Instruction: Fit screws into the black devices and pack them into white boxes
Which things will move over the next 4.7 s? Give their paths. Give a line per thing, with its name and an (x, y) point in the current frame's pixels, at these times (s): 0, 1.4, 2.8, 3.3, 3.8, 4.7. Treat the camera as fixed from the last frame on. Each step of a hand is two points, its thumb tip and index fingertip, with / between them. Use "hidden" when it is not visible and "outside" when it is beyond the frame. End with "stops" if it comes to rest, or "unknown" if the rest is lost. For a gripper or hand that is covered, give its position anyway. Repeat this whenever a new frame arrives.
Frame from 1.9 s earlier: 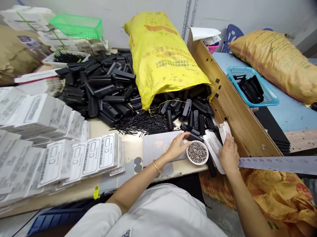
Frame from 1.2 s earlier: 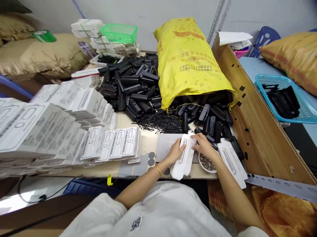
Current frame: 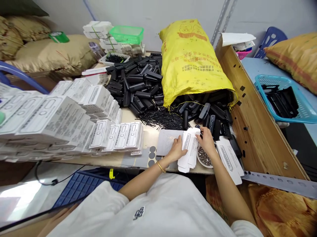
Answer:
stack of flat white boxes: (189, 150) (159, 145) (158, 141) stops
white product box: hidden hidden (181, 157) (184, 148) (174, 135) (188, 133)
black plastic device: (186, 119) (186, 119) (186, 119) (186, 119) (189, 129) (188, 134)
left hand: (187, 151)/(181, 134) (157, 142)/(155, 130) (188, 148)/(177, 132) (185, 147)/(185, 135) (177, 141)/(177, 128) (191, 140)/(186, 126)
right hand: (196, 134)/(198, 130) (170, 132)/(170, 132) (190, 132)/(188, 137) (184, 128)/(184, 130) (193, 127)/(190, 125) (184, 128)/(186, 130)

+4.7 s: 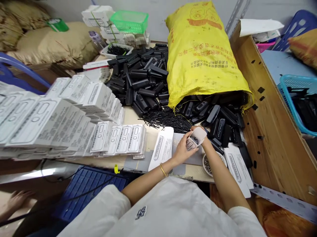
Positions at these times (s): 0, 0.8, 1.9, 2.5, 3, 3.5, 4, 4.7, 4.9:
white product box: (195, 140) (193, 137) (191, 143) (114, 140) (118, 136) stops
black plastic device: hidden hidden hidden hidden (204, 125) (202, 122) (194, 134) (191, 142) (190, 142)
left hand: (198, 149)/(192, 132) (195, 147)/(189, 128) (196, 149)/(192, 131) (143, 130)/(134, 118) (212, 131)/(212, 128) (194, 124)/(196, 117) (195, 143)/(193, 134) (191, 137)/(191, 139) (191, 138)/(191, 140)
right hand: (189, 131)/(191, 133) (197, 134)/(199, 128) (191, 146)/(188, 142) (201, 146)/(199, 147) (211, 159)/(209, 160) (216, 157)/(213, 156) (215, 158)/(213, 160) (202, 152)/(201, 152) (203, 152)/(200, 153)

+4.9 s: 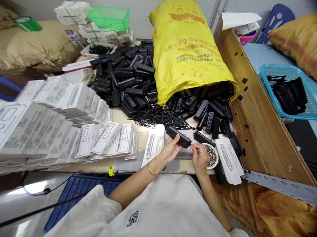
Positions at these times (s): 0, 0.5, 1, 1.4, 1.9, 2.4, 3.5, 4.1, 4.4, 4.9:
stack of flat white boxes: (154, 145) (154, 145) (152, 148) (147, 144) stops
white product box: hidden hidden hidden (160, 147) (171, 155) (174, 158) (169, 146) (181, 138) (184, 138) (185, 143)
black plastic device: (179, 137) (189, 149) (182, 144) (177, 140) (177, 140) (177, 140) (181, 144) (180, 137) hidden hidden
small black stick: hidden hidden hidden hidden hidden hidden hidden (186, 121) (197, 131) hidden
left hand: (181, 133)/(181, 135) (192, 152)/(192, 147) (158, 149)/(152, 134) (164, 148)/(162, 133) (176, 142)/(174, 130) (182, 147)/(171, 129) (168, 151)/(171, 138) (184, 146)/(180, 129) (185, 147)/(183, 130) (187, 150)/(186, 137)
right hand: (193, 146)/(191, 147) (202, 147)/(201, 143) (165, 138)/(163, 134) (169, 131)/(171, 133) (182, 133)/(177, 135) (181, 132)/(180, 136) (180, 142)/(179, 139) (188, 124)/(187, 125) (200, 130)/(198, 132) (187, 136)/(188, 135)

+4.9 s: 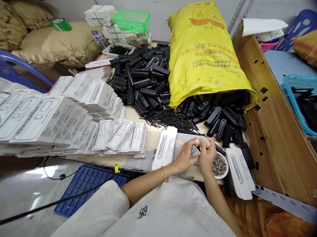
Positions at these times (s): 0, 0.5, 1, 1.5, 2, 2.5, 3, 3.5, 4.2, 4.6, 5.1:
white product box: (120, 134) (120, 134) (111, 141) (123, 136) stops
white product box: (197, 149) (192, 148) (136, 139) stops
black plastic device: hidden hidden hidden (189, 105) (187, 128) (186, 139) (186, 140) (187, 140) (192, 138) (204, 140) (204, 140)
small metal screw: hidden hidden hidden hidden (200, 146) (197, 145) (197, 145) (196, 152) hidden hidden hidden
left hand: (198, 156)/(198, 143) (200, 155)/(195, 138) (133, 127)/(127, 119) (198, 107)/(195, 104) (189, 131)/(186, 122) (187, 134)/(188, 135) (187, 136)/(186, 135) (188, 142)/(185, 136) (197, 140)/(193, 136) (167, 152)/(163, 134) (181, 143)/(189, 145)
right hand: (200, 142)/(199, 141) (196, 151)/(192, 144) (217, 147)/(214, 143) (214, 159)/(214, 162) (204, 147)/(204, 147) (200, 148)/(197, 147) (199, 148)/(197, 148) (199, 153)/(196, 152) (209, 146)/(207, 147) (173, 141)/(173, 135) (191, 138)/(195, 139)

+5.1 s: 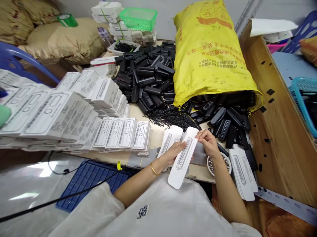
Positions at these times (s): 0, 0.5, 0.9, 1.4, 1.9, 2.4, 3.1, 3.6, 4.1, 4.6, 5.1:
white product box: (183, 158) (186, 161) (184, 161) (188, 137) (187, 142) (193, 135) (203, 146) (201, 145) (199, 143) (142, 136) (141, 135)
black plastic device: (209, 140) (209, 140) (209, 140) (209, 139) (196, 141) (192, 135) hidden hidden hidden hidden hidden
left hand: (187, 142)/(193, 145) (192, 142)/(184, 132) (194, 143)/(185, 130) (194, 146)/(188, 135) (186, 147)/(187, 137) (195, 144)/(192, 128) (203, 154)/(204, 140) (204, 152)/(201, 134) (204, 151)/(203, 135) (152, 125)/(147, 114) (220, 143)/(220, 146)
right hand: (196, 138)/(199, 138) (194, 137)/(194, 136) (195, 137)/(192, 139) (205, 141)/(210, 141) (198, 133)/(198, 133) (208, 128)/(206, 129) (205, 139)/(204, 139) (205, 142)/(203, 138) (201, 146)/(197, 143) (221, 156)/(219, 157) (218, 161)/(216, 162)

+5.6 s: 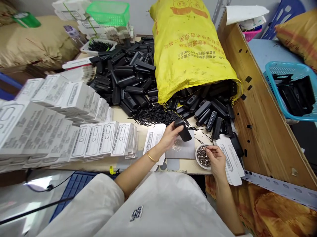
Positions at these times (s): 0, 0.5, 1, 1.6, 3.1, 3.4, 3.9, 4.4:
white product box: hidden hidden hidden hidden hidden hidden (157, 146) (160, 156)
black plastic device: (182, 130) (180, 138) (178, 137) (179, 140) (180, 134) (183, 137) (184, 134) (184, 134)
small metal screw: (206, 147) (193, 143) (190, 146) (192, 149) hidden hidden hidden hidden
left hand: (184, 127)/(182, 122) (174, 131)/(177, 131) (176, 131)/(175, 130) (176, 133)/(176, 132) (179, 128)/(178, 128) (185, 134)/(181, 130) (157, 150)/(152, 132) (163, 141)/(173, 142)
right hand: (206, 148)/(206, 148) (195, 145)/(193, 145) (193, 147)/(192, 148) (195, 150)/(192, 150) (205, 145)/(204, 145) (194, 142)/(194, 141) (162, 134)/(162, 132) (174, 133)/(181, 134)

